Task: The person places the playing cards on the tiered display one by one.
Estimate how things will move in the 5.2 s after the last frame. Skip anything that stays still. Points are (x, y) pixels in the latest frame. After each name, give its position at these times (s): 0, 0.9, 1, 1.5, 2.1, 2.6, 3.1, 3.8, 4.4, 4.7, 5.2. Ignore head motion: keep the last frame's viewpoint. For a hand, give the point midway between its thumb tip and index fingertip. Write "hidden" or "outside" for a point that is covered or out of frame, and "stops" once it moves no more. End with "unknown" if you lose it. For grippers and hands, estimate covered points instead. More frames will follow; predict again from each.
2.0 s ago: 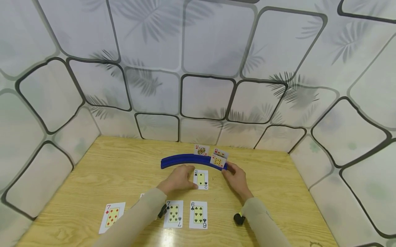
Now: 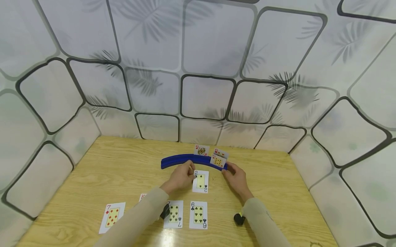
two of spades playing card: (200, 181) (199, 165) (198, 164) (199, 159) stops
left hand: (195, 173) (193, 159) (193, 158) (194, 153) (195, 152) (195, 151) (195, 152) (195, 153) (194, 154) (193, 159) (193, 182)

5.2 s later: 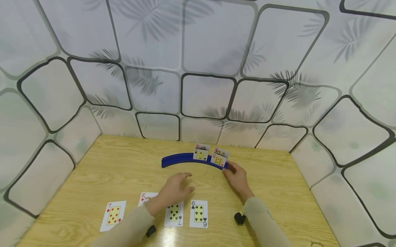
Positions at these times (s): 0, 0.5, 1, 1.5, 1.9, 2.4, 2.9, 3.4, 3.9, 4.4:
six of clubs playing card: (199, 213) (199, 213) (199, 214) (199, 214) (199, 214) (199, 214) (200, 214) (199, 208) (193, 188) (185, 164)
left hand: (193, 181) (197, 205) (195, 212) (195, 212) (195, 213) (195, 212) (196, 212) (194, 199) (189, 182) (179, 161)

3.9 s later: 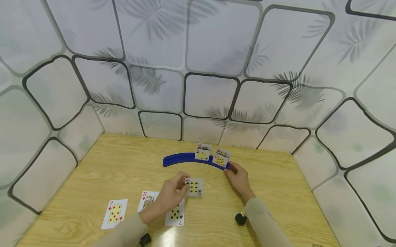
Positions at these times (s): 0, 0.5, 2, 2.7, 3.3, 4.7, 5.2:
six of clubs playing card: (194, 187) (186, 163) (185, 147) stops
left hand: (190, 182) (181, 161) (181, 145) (182, 146) (182, 146) (175, 170) (176, 195)

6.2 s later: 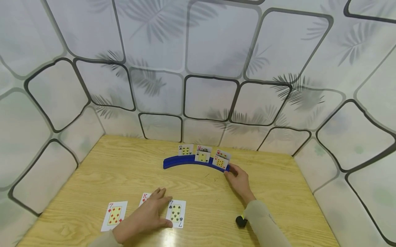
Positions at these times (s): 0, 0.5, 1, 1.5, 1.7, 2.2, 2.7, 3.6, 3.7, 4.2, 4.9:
seven of spades playing card: (176, 213) (176, 213) (176, 213) (176, 212) (176, 212) (177, 205) (178, 195) (181, 166) (182, 164) (184, 159) (185, 157)
king of diamonds playing card: (145, 198) (145, 198) (148, 210) stops
left hand: (173, 210) (172, 211) (171, 211) (172, 210) (172, 210) (173, 199) (172, 186) (176, 163) (176, 161) (179, 157) (181, 155)

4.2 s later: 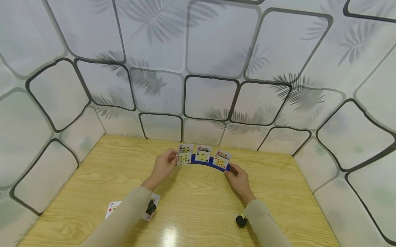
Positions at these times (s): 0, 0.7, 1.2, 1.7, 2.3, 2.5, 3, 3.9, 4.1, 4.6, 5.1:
left hand: (179, 156) (182, 155) (182, 155) (182, 155) (182, 155) (182, 155) (175, 159) (155, 188) (152, 194) (149, 201) (148, 202)

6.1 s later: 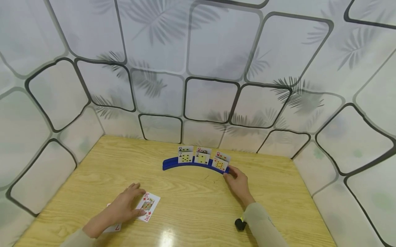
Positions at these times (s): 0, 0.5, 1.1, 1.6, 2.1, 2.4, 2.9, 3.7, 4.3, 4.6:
king of diamonds playing card: (147, 206) (147, 206) (147, 206) (150, 200) (158, 182) (160, 169) (163, 156) (166, 153) (170, 153) (170, 153)
left hand: (147, 203) (148, 203) (147, 203) (149, 191) (156, 178) (157, 165) (159, 154) (164, 152) (167, 153) (167, 153)

